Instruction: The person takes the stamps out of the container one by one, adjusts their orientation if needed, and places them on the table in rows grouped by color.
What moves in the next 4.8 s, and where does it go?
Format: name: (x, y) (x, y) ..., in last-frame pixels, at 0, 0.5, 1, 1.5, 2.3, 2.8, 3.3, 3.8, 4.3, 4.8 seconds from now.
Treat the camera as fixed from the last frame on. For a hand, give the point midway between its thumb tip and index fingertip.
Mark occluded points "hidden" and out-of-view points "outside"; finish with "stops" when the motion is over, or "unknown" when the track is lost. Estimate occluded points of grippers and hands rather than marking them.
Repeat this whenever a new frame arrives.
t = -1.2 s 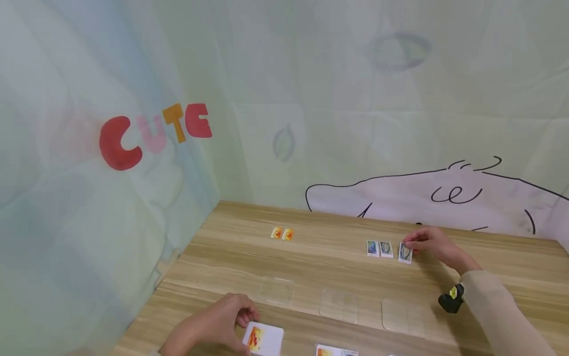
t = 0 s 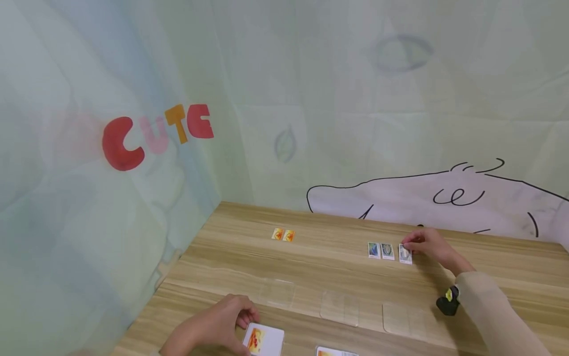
right hand: (390, 244) (389, 245) (387, 244) (388, 243) (393, 242) (394, 241) (394, 240) (389, 241) (382, 241) (377, 241)

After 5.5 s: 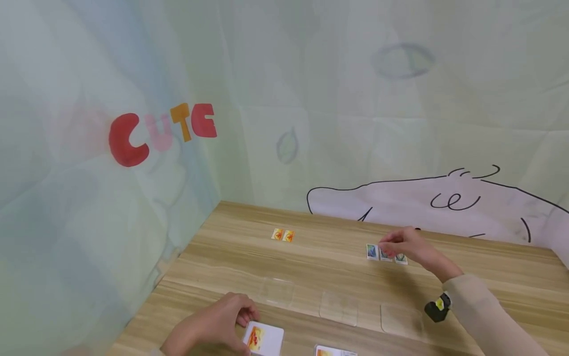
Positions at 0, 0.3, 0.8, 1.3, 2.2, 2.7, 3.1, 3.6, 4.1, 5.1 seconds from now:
right hand: (367, 245) (362, 244) (357, 246) (349, 248) (335, 251) (328, 254) (323, 257) (316, 261) (311, 263) (295, 271)

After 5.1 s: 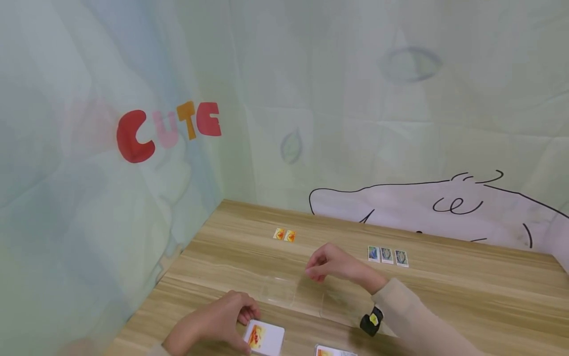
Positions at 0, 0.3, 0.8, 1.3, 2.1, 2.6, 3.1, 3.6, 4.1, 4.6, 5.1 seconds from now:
right hand: (297, 271) (292, 273) (283, 279) (277, 285) (268, 292) (264, 299) (258, 305) (255, 309) (255, 314) stops

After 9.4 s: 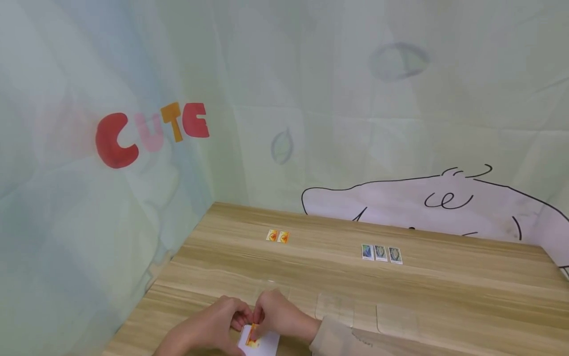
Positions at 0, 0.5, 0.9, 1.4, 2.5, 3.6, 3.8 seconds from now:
orange and yellow stamp: (254, 336) (255, 336) (254, 335) (255, 335) (257, 331) (262, 317) (265, 314)
right hand: (244, 330) (244, 329) (244, 328) (246, 326) (249, 317) (253, 304) (256, 302)

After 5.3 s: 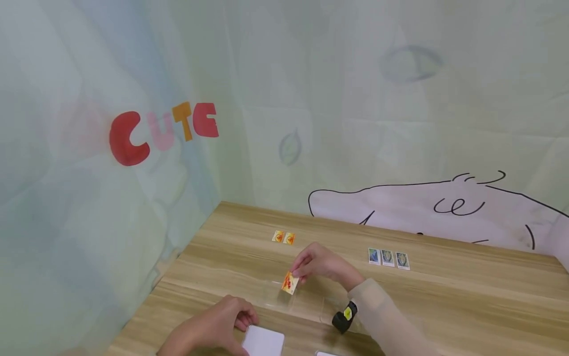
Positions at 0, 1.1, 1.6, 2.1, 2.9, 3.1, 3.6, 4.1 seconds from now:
orange and yellow stamp: (290, 283) (298, 269) (301, 263) (303, 259) (305, 255) (305, 254) (305, 249) (308, 244)
right hand: (282, 272) (291, 260) (293, 255) (296, 251) (297, 246) (297, 246) (297, 242) (299, 238)

